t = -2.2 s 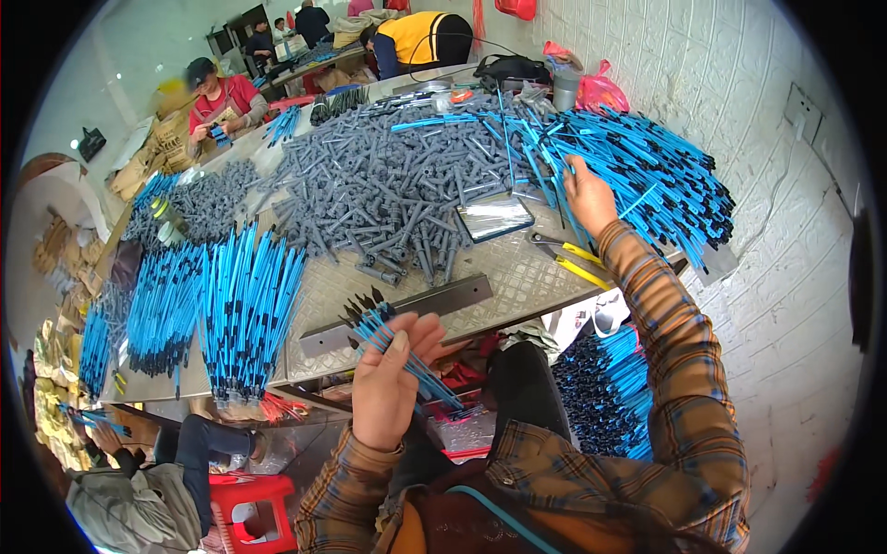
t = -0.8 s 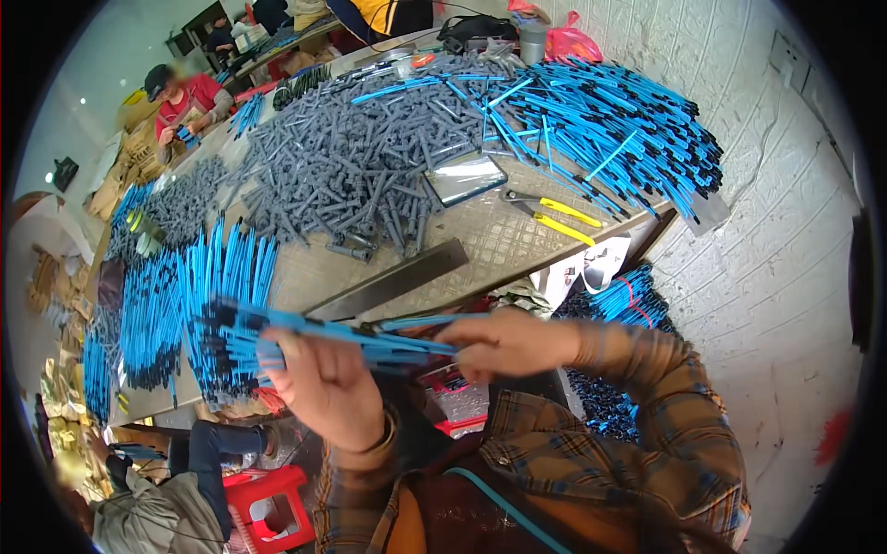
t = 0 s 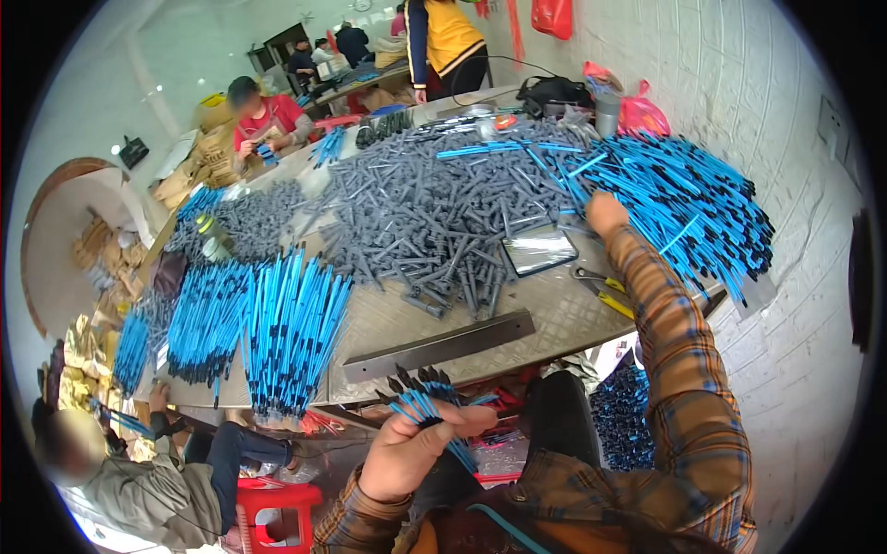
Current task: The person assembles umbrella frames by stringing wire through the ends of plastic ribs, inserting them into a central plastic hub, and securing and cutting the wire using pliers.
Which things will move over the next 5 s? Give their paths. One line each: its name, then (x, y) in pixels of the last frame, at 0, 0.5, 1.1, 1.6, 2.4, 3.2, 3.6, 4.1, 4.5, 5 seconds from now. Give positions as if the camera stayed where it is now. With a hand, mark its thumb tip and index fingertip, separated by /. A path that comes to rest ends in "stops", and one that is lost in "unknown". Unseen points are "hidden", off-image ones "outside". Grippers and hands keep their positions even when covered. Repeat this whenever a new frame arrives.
large bundle of blue and black umbrella ribs: (434, 415) (399, 364) (440, 385) (493, 383) (474, 401) (454, 417) (499, 404) (456, 401) (442, 386) (451, 387)
small bunch of blue umbrella ribs: (579, 187) (481, 260) (480, 382) hidden hidden hidden hidden hidden hidden hidden
small bunch of blue umbrella ribs: hidden hidden (630, 258) (630, 258) (630, 258) (635, 312) (586, 457) (486, 429) (473, 389) (477, 380)
left hand: (451, 429)/(464, 410) (418, 344)/(407, 327) (413, 402)/(407, 364) (507, 387)/(514, 373) (486, 406)/(477, 391) (475, 423)/(473, 421) (520, 422)/(524, 405) (496, 405)/(481, 396) (469, 374)/(451, 371) (467, 375)/(465, 372)
right hand: (587, 203)/(594, 203) (558, 319)/(565, 312) (540, 423)/(533, 405) (510, 431)/(518, 432) (624, 295)/(628, 278) (720, 295)/(718, 302) (600, 380)/(618, 367) (553, 392)/(546, 345) (508, 441)/(514, 389) (528, 420)/(519, 391)

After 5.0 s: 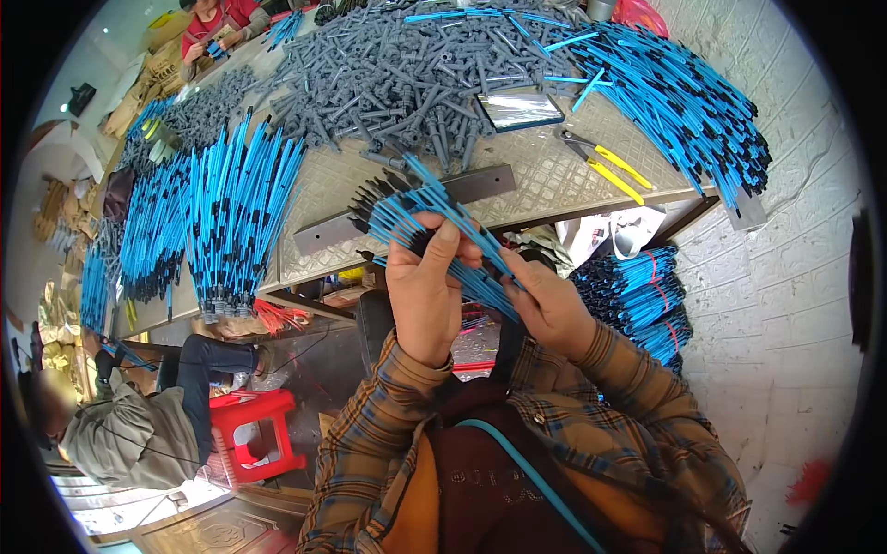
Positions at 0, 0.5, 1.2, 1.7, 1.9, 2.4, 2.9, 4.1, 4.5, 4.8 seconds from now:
large bundle of blue and black umbrella ribs: (423, 247) (401, 237) (414, 282) (378, 342) (376, 350) (371, 402) (370, 395) (386, 244) stops
thin metal wire: hidden hidden hidden hidden hidden hidden hidden (507, 101) (469, 134) (400, 202)
left hand: (443, 227)/(441, 223) (416, 217)/(411, 210) (446, 304)/(460, 290) (394, 333)/(423, 341) (356, 367)/(387, 369) (395, 363)/(443, 396) (383, 348)/(432, 385) (413, 266)/(421, 244) (406, 246)/(411, 226) (410, 250)/(414, 229)
right hand: (513, 293)/(503, 256) (509, 310)/(501, 288) (506, 318)/(493, 297) (486, 330)/(459, 262) (461, 380)/(416, 274) (459, 373)/(417, 297) (455, 373)/(384, 319) (519, 104)/(521, 99) (458, 137)/(455, 128) (437, 199)/(418, 189)

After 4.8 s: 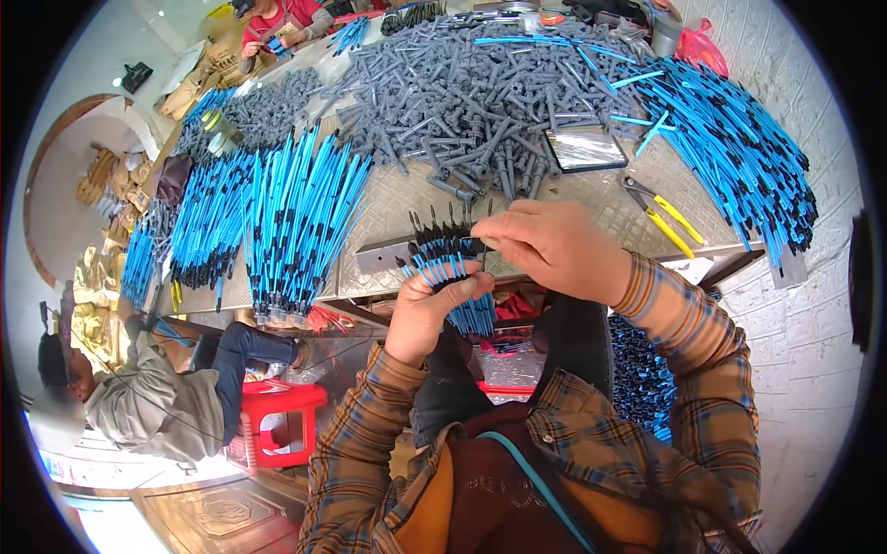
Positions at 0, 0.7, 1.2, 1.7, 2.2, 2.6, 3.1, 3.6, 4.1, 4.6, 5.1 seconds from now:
large bundle of blue and black umbrella ribs: (448, 270) (453, 270) (451, 273) (450, 276) (452, 277) (456, 282) (457, 287) (457, 289) (454, 279) stops
thin metal wire: (468, 244) (471, 253) (460, 249) (458, 255) (460, 258) (461, 264) (452, 271) (441, 275) (459, 269) stops
left hand: (470, 285)/(476, 265) (473, 289)/(480, 271) (466, 286)/(479, 267) (467, 288)/(481, 270) (471, 290)/(485, 273) (475, 298)/(488, 281) (477, 302)/(488, 291) (479, 301)/(490, 287) (475, 301)/(482, 288) (476, 299)/(487, 288) (478, 294)/(490, 281)
right hand: (503, 246)/(486, 233) (504, 255)/(483, 239) (494, 250)/(467, 236) (490, 254)/(462, 242) (489, 259)/(464, 245) (483, 269)/(465, 252) (479, 281)/(472, 267) (466, 282)/(460, 268) (517, 157)/(522, 148) (580, 145)/(584, 141) (574, 136)/(575, 133)

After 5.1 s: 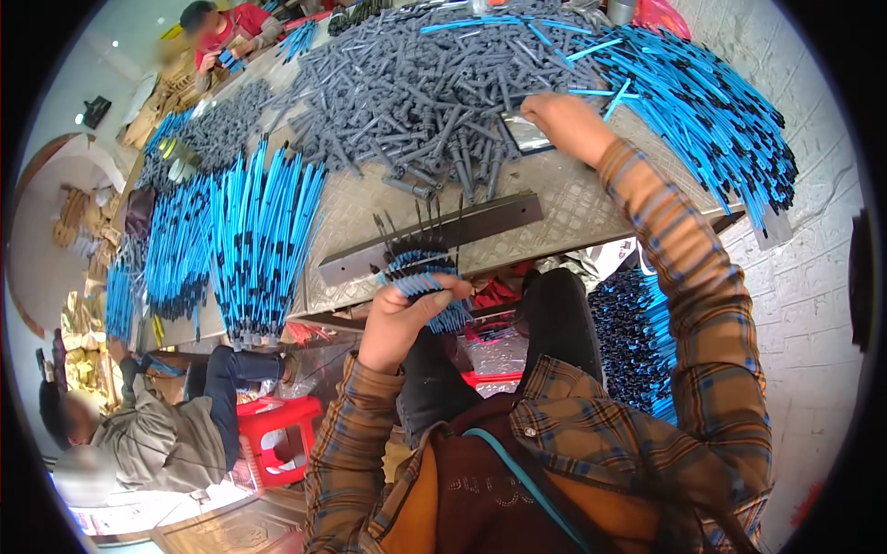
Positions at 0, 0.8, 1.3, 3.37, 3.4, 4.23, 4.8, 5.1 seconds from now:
large bundle of blue and black umbrella ribs: (423, 281) (420, 283) (417, 284) (432, 294) (432, 295) (434, 294) (443, 302) (443, 288)
thin metal wire: (423, 270) (421, 271) (417, 274) (432, 297) (433, 297) (435, 297) (443, 302) (444, 286)
thin metal wire: hidden (526, 115) (452, 250) (424, 270) (425, 270) (415, 274) (422, 283) (398, 266)
left hand: (445, 297)/(455, 282) (443, 300)/(452, 284) (442, 301)/(451, 286) (458, 317)/(470, 300) (459, 318)/(471, 301) (461, 320)/(475, 304) (466, 326)/(480, 310) (469, 317)/(481, 300)
right hand: (530, 116)/(531, 114) (535, 114)/(536, 107) (483, 257)/(472, 247) (453, 281)/(424, 260) (454, 280)/(426, 259) (449, 286)/(416, 272) (446, 292)/(424, 282) (429, 276)/(412, 263)

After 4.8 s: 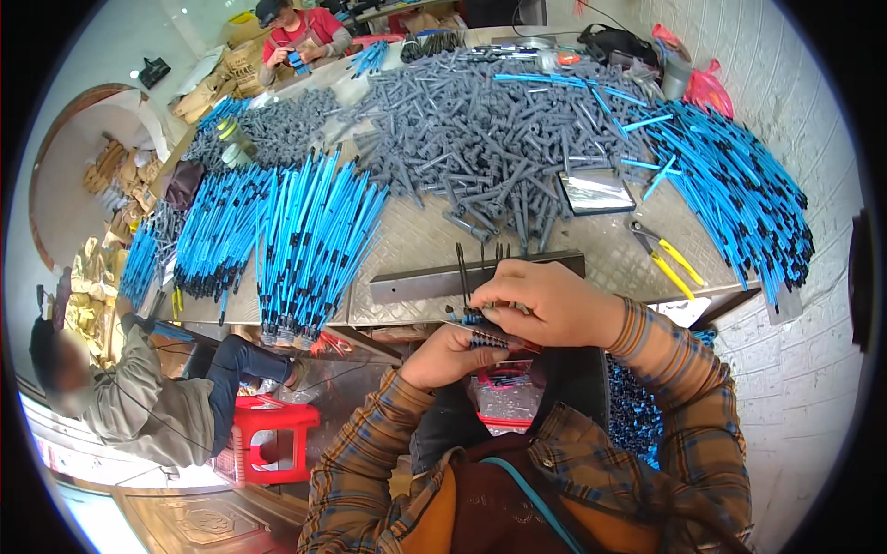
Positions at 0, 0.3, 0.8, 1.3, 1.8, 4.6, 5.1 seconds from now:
large bundle of blue and black umbrella ribs: (485, 330) (487, 316) (481, 316) (479, 315) (468, 313) (474, 307) hidden
thin metal wire: (485, 330) (489, 315) (482, 313) (478, 307) (468, 307) (474, 300) hidden
thin metal wire: (478, 306) (459, 288) (449, 293) (454, 286) (465, 283) (476, 276) hidden
thin metal wire: hidden hidden hidden hidden (580, 176) (533, 242) (527, 241)
left hand: (503, 354)/(518, 342) (507, 347)/(520, 334) (497, 342)/(509, 330) (493, 335)/(504, 325) (485, 336)/(497, 325) (493, 331)/(505, 319) unknown
right hand: (499, 318)/(480, 306) (485, 301)/(471, 287) (462, 300)/(453, 292) (480, 268)/(469, 253) (589, 189)/(593, 184) (559, 251)/(543, 240) (553, 250)/(539, 239)

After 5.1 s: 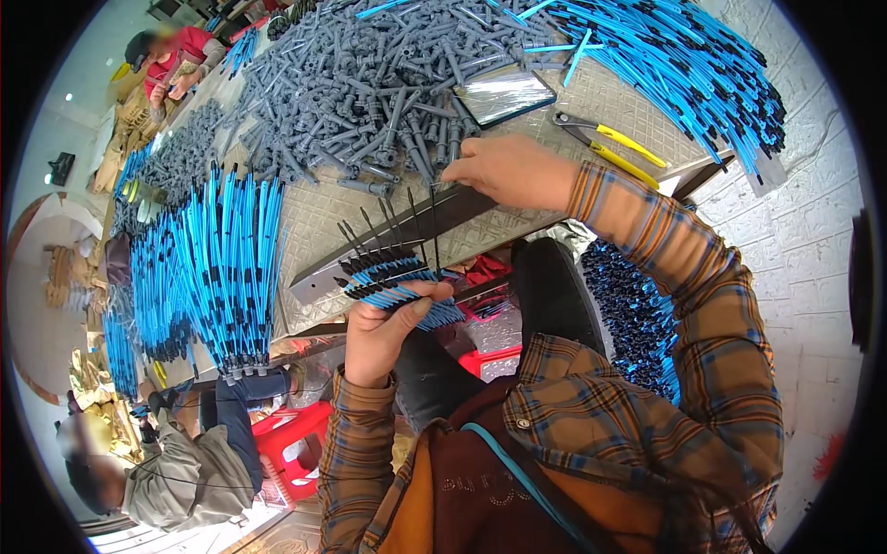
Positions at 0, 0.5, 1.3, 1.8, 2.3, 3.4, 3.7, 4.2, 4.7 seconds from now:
large bundle of blue and black umbrella ribs: hidden hidden (394, 290) (384, 290) (376, 293) (379, 294) (371, 293) (400, 286) (436, 317)
thin metal wire: hidden hidden (389, 282) (376, 279) (361, 277) (361, 279) (349, 277) (386, 259) hidden
thin metal wire: hidden hidden (379, 254) (360, 255) (347, 257) (346, 259) (335, 260) (382, 242) hidden
thin metal wire: (439, 184) (428, 185) (393, 199) (373, 207) (357, 216) (356, 222) (338, 223) (403, 207) hidden
right hand: (472, 184)/(453, 177) (458, 186)/(440, 180) (416, 199)/(405, 195) (394, 207)/(390, 204) (371, 215)/(361, 212) (364, 219)/(356, 217) (350, 225)/(343, 219) (411, 211)/(397, 199) (443, 238)/(423, 242)

